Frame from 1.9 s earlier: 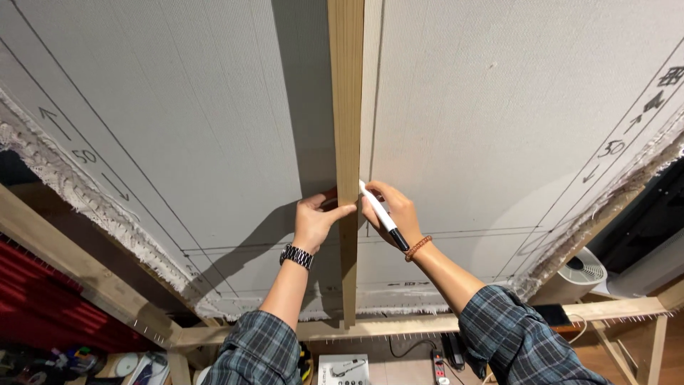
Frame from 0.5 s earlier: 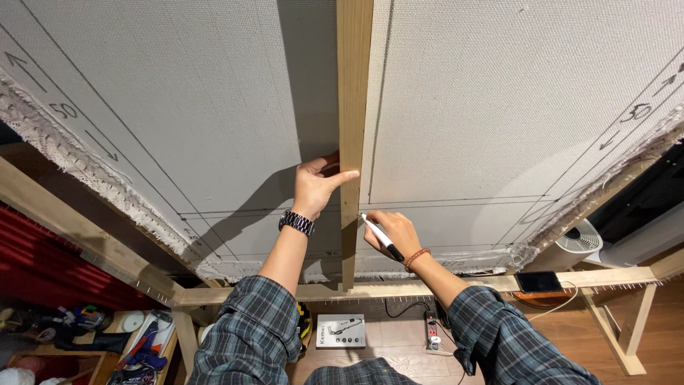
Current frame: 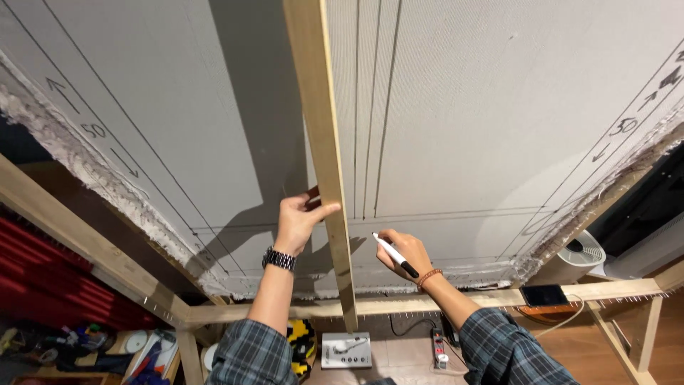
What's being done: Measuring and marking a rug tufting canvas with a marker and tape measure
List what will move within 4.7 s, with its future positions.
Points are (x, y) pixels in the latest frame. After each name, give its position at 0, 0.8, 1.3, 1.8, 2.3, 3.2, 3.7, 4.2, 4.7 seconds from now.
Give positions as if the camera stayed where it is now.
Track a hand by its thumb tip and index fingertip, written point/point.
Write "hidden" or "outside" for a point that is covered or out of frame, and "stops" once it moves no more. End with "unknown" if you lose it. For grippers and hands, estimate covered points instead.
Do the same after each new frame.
long notched wooden plank: (323, 139) (303, 126) (300, 133) (317, 139) (318, 142) (318, 137) (318, 132) stops
white marker with black cap: (395, 256) (404, 249) (438, 198) (422, 216) (427, 207) (442, 37) (445, 16) (446, 10) (447, 7)
left hand: (344, 208)/(329, 189) (326, 224)/(320, 201) (327, 237)/(321, 214) (348, 230)/(322, 206) (343, 238)/(320, 218) (337, 232)/(325, 212) stops
right hand: (378, 247)/(380, 238) (385, 234)/(383, 229) (414, 180)/(415, 169) (396, 208)/(395, 196) (402, 196)/(398, 187) (402, 11)/outside outside outside outside

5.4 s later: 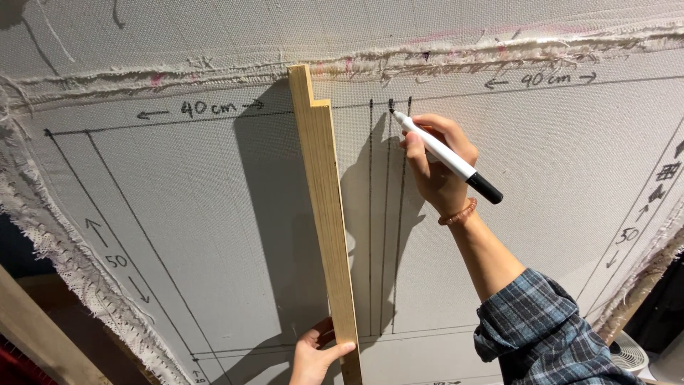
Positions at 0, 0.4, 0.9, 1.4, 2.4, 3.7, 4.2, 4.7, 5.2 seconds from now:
white marker with black cap: (447, 155) (448, 147) (452, 157) (451, 155) (449, 180) (439, 218) (434, 224) (430, 233) (434, 241)
left hand: (353, 345)/(339, 320) (353, 345)/(342, 321) (354, 344)/(343, 319) (353, 345)/(341, 323) (353, 346)/(342, 323) (353, 349)/(343, 328) (352, 350)/(341, 333) stops
right hand: (413, 134)/(414, 125) (413, 125)/(414, 116) (414, 139)/(413, 132) (417, 132)/(417, 124) (412, 159)/(416, 149) (406, 197)/(408, 189) (400, 206)/(402, 196) (399, 215)/(400, 206) (405, 222)/(406, 213)

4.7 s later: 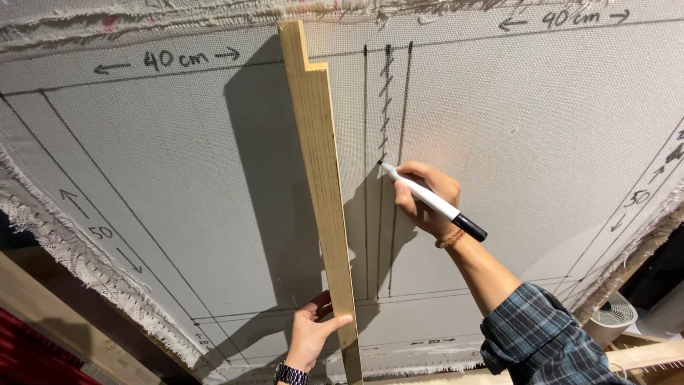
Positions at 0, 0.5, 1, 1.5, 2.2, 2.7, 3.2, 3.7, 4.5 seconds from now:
long notched wooden plank: (329, 207) (325, 205) (327, 206) (325, 207) (326, 210) (329, 213) (330, 214) (330, 219) (339, 226)
white marker with black cap: (433, 200) (436, 207) (438, 223) (433, 232) (430, 247) (427, 252) (429, 260) (428, 271) (427, 280)
left hand: (351, 316)/(341, 298) (350, 318)/(342, 302) (350, 320)/(344, 302) (350, 320)/(341, 303) (350, 322)/(339, 312) (351, 323)/(343, 308) (352, 323)/(345, 305) (352, 326)/(335, 300) (356, 322)/(341, 295)
right hand: (399, 180)/(400, 171) (405, 188)/(407, 178) (407, 203)/(408, 195) (404, 214)/(403, 206) (401, 228)/(400, 220) (398, 234)/(399, 227) (403, 242)/(403, 235) (399, 253)/(399, 248) (401, 264)/(400, 257)

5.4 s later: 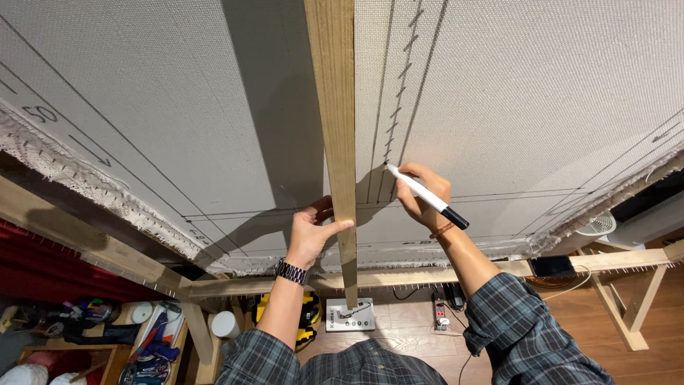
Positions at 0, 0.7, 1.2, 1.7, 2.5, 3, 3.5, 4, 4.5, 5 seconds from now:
long notched wooden plank: (339, 134) (338, 138) (339, 142) (339, 143) (337, 146) (337, 148) (332, 150) (325, 169) (271, 188) (113, 240)
white marker with black cap: (426, 195) (417, 204) (421, 210) (419, 216) (415, 220) (415, 223) (413, 226) (398, 228) (295, 233) (120, 279)
left hand: (358, 225)/(341, 195) (356, 226)/(340, 198) (355, 229)/(339, 200) (355, 230)/(338, 201) (355, 230)/(338, 201) (353, 231)/(336, 203) (351, 234)/(335, 206) (347, 251)/(328, 225) (297, 282)/(286, 259) (151, 315)/(142, 292)
right hand: (400, 177)/(400, 170) (392, 189)/(392, 183) (396, 194)/(395, 189) (394, 202)/(393, 196) (389, 206)/(389, 201) (390, 210)/(391, 205) (388, 213)/(389, 209) (383, 219)/(373, 220) (262, 248)/(264, 211) (89, 292)/(96, 269)

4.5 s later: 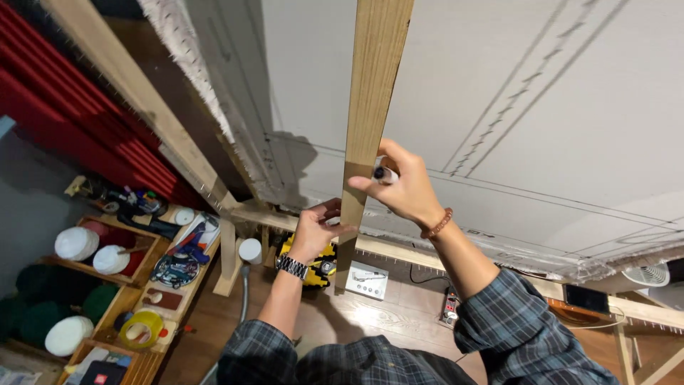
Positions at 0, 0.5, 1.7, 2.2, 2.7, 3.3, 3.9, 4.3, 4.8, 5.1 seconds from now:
long notched wooden plank: (364, 128) (209, 136) (227, 166) (237, 160) (222, 165) stops
white marker with black cap: (385, 175) (215, 171) (250, 180) (285, 185) (319, 221) (364, 232) (437, 226) (454, 170) (441, 113) (423, 122)
left hand: (356, 226)/(351, 203) (228, 212)/(218, 192) (227, 190)/(214, 182) (244, 188)/(225, 178) (218, 153)/(183, 126) (251, 178)/(241, 153) (312, 201)/(318, 186) (319, 180)/(324, 176) (289, 137)/(299, 149) (280, 140)/(267, 159)
right hand: (351, 180)/(361, 146) (187, 174)/(196, 156) (237, 189)/(249, 182) (271, 192)/(279, 187) (308, 230)/(309, 226) (346, 220)/(341, 241) (414, 210)/(402, 221) (417, 167)/(415, 157) (406, 98)/(396, 105) (391, 106)/(386, 110)

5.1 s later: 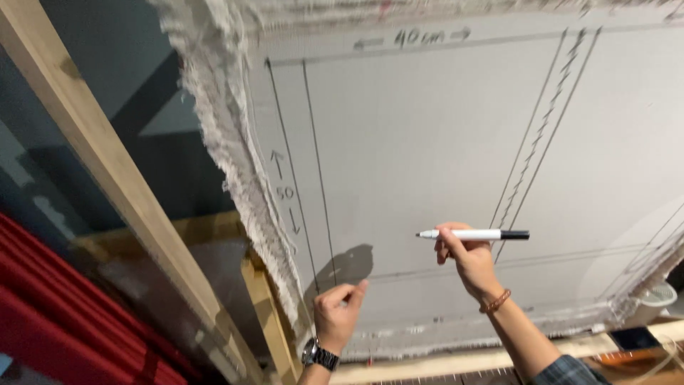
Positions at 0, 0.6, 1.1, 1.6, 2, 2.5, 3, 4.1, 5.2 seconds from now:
white marker with black cap: (472, 234) (475, 274) (448, 284) (436, 298) (417, 300) (412, 299) (411, 297) (417, 297) (425, 286)
left hand: (365, 285)/(352, 307) (374, 328)/(380, 320) (389, 314)/(379, 299) (383, 304)/(371, 289) (381, 300)/(369, 287) (379, 303)/(367, 290) (378, 304)/(366, 292) (378, 304)/(366, 291) (379, 299)/(367, 284)
right hand: (442, 230)/(437, 234) (447, 270)/(444, 268) (422, 287)/(420, 278) (408, 289)/(408, 283) (393, 290)/(395, 286) (388, 287)/(391, 284) (387, 285)/(390, 282) (395, 284)/(397, 282) (401, 273)/(404, 271)

